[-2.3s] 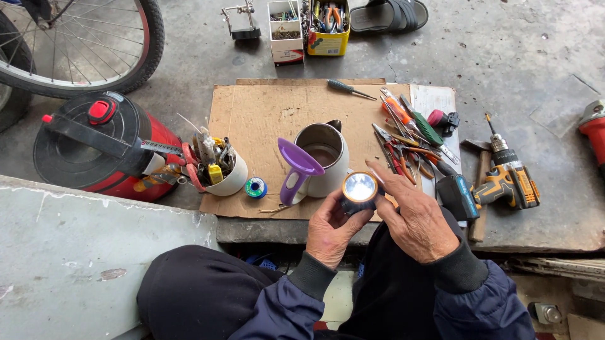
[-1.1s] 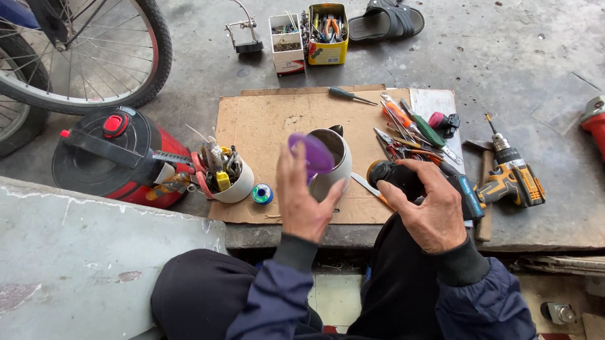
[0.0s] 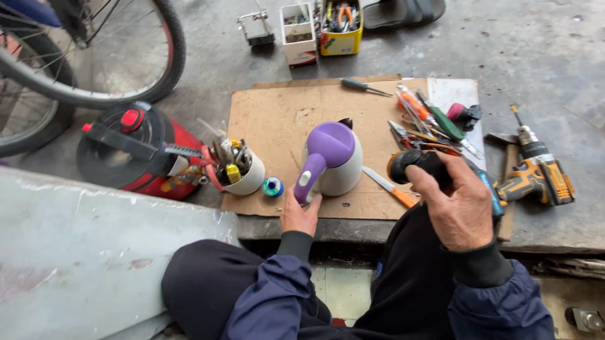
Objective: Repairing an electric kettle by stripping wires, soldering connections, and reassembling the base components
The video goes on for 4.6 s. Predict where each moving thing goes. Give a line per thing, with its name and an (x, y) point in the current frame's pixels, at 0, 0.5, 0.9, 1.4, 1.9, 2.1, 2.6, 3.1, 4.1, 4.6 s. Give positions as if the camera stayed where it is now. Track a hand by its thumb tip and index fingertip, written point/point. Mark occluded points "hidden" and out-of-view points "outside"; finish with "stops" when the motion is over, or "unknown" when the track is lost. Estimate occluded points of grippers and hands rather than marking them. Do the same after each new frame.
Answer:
white and purple electric kettle: (333, 161) (328, 153) (311, 166) (313, 163) (306, 164) (302, 169) (316, 178) (309, 170) (309, 166) (313, 172)
round purple kettle base cover: hidden (349, 185) (348, 178) (341, 173) (325, 169) (326, 178) (344, 193) (344, 182) (361, 202) (375, 209)
black flashlight with orange rim: (418, 169) (479, 177) (475, 247) (509, 184) (494, 111) (490, 111) (369, 115) (363, 111) stops
left hand: (323, 198)/(300, 184) (313, 170)/(300, 166) (264, 161)/(271, 166) (265, 173)/(277, 174) (264, 177)/(276, 176) (261, 179)/(274, 180) (261, 178)/(280, 188) (266, 170)/(285, 182) (270, 180)/(282, 191) (273, 186)/(285, 196)
right hand: (407, 173)/(420, 158) (511, 175)/(503, 160) (503, 246)/(489, 241) (528, 171)/(527, 173) (492, 103)/(505, 101) (486, 99)/(499, 103) (362, 114)/(370, 103) (332, 174)/(350, 145) (382, 194)/(390, 181) (395, 214)/(396, 188)

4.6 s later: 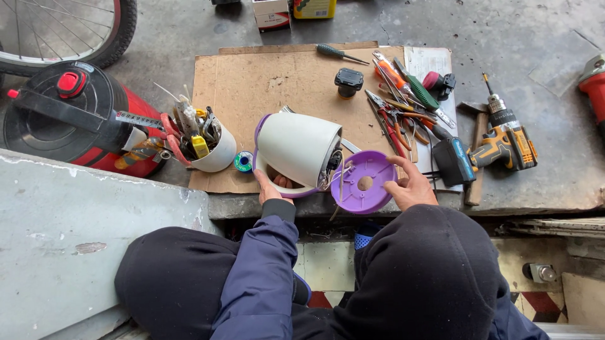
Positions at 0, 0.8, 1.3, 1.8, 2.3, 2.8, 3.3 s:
round purple kettle base cover: (364, 182) (370, 185) (368, 185) (368, 191) (366, 193) (367, 187) (381, 183)
left hand: (256, 164)/(268, 175) (352, 191)/(349, 176) (346, 190)/(344, 176) (356, 179)/(350, 176) (351, 181)/(347, 181) (353, 184)/(348, 184) (359, 197)/(363, 187)
right hand: (385, 187)/(385, 160) (388, 188)/(391, 162) (376, 192)/(387, 158) (367, 196)/(369, 163) (369, 198)/(369, 166) (371, 189)/(371, 158) (403, 178)/(404, 155)

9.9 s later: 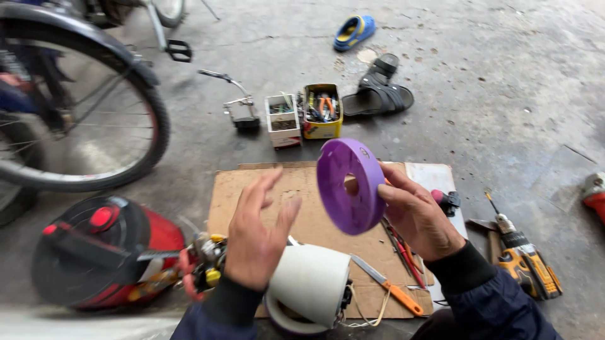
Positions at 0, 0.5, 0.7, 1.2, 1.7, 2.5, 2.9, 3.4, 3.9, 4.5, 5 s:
round purple kettle base cover: (350, 186) (305, 204) (300, 200) (304, 197) (320, 196) (326, 205) (327, 206) (320, 201) (323, 199) (324, 201) (313, 193)
left hand: (296, 207)/(278, 173) (253, 182)/(264, 172) (252, 179)/(261, 171) (251, 178)/(261, 169) (285, 204)/(281, 172) (301, 220)/(292, 177) (305, 220)/(293, 179) (288, 208)/(284, 181) (289, 202)/(284, 180) (305, 206)/(291, 175) (285, 203)/(273, 175)
right hand: (382, 189)/(362, 160) (352, 177)/(334, 179) (348, 180)/(335, 185) (355, 172)/(341, 171) (365, 168)/(362, 162) (301, 201)/(302, 192) (304, 197)/(306, 195) (398, 151)/(394, 166) (343, 171)/(343, 164) (333, 176)/(332, 165) (348, 163)/(340, 159)

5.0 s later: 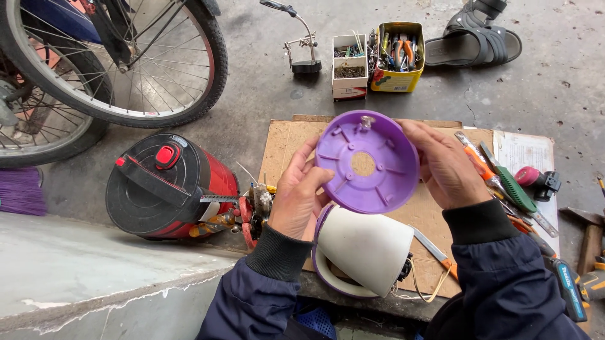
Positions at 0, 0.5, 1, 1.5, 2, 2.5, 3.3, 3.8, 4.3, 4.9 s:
white and purple electric kettle: (364, 248) (364, 248) (364, 248) (364, 248) (339, 246) (354, 241) (350, 230) (346, 233) (356, 232) (361, 232)
round purple kettle base cover: (367, 162) (328, 144) (315, 156) (301, 166) stops
left hand: (332, 172)/(317, 137) (305, 149)/(287, 135) (298, 159)/(295, 150) (355, 202)/(324, 179) (353, 251)/(339, 224) (316, 220)/(312, 203) (304, 223)/(302, 211) (301, 226)/(299, 213) (315, 229)/(310, 216) (328, 233)/(318, 216)
right hand: (410, 126)/(398, 121) (412, 127)/(402, 125) (418, 124)/(408, 122) (421, 136)/(409, 131) (423, 199)/(424, 189) (413, 235)/(410, 233) (399, 229)/(395, 218) (392, 233)/(390, 222) (405, 225)/(399, 228) (412, 219)/(409, 229)

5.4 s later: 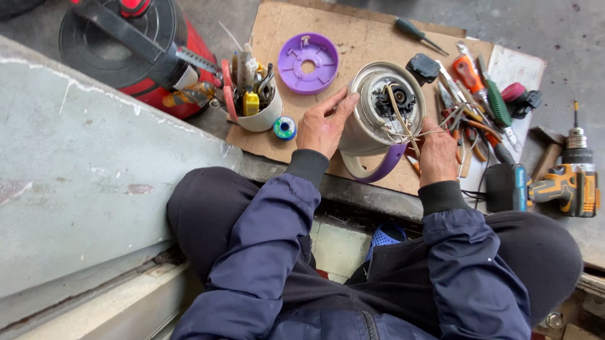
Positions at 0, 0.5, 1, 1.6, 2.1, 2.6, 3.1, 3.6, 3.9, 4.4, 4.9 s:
white and purple electric kettle: (380, 110) (396, 105) (397, 105) (381, 108) (378, 111) (373, 112) (364, 114) stops
left hand: (358, 96)/(346, 89) (388, 72)/(373, 71) (392, 69)/(376, 69) (358, 87)/(348, 75) (363, 100)/(346, 82) (355, 97)/(337, 86) (343, 101)/(325, 88) (340, 103)/(322, 88) (338, 103)/(321, 88) (336, 105)/(319, 89) (337, 108)/(319, 94)
right hand: (424, 117)/(417, 126) (433, 116)/(428, 125) (432, 120)/(436, 125) (423, 123)/(413, 126) (421, 122)/(406, 135) (441, 120)/(431, 117) (390, 163)/(392, 154) (394, 157)/(396, 151) (404, 146)/(406, 138) (403, 141)/(405, 134) (428, 124)/(433, 106)

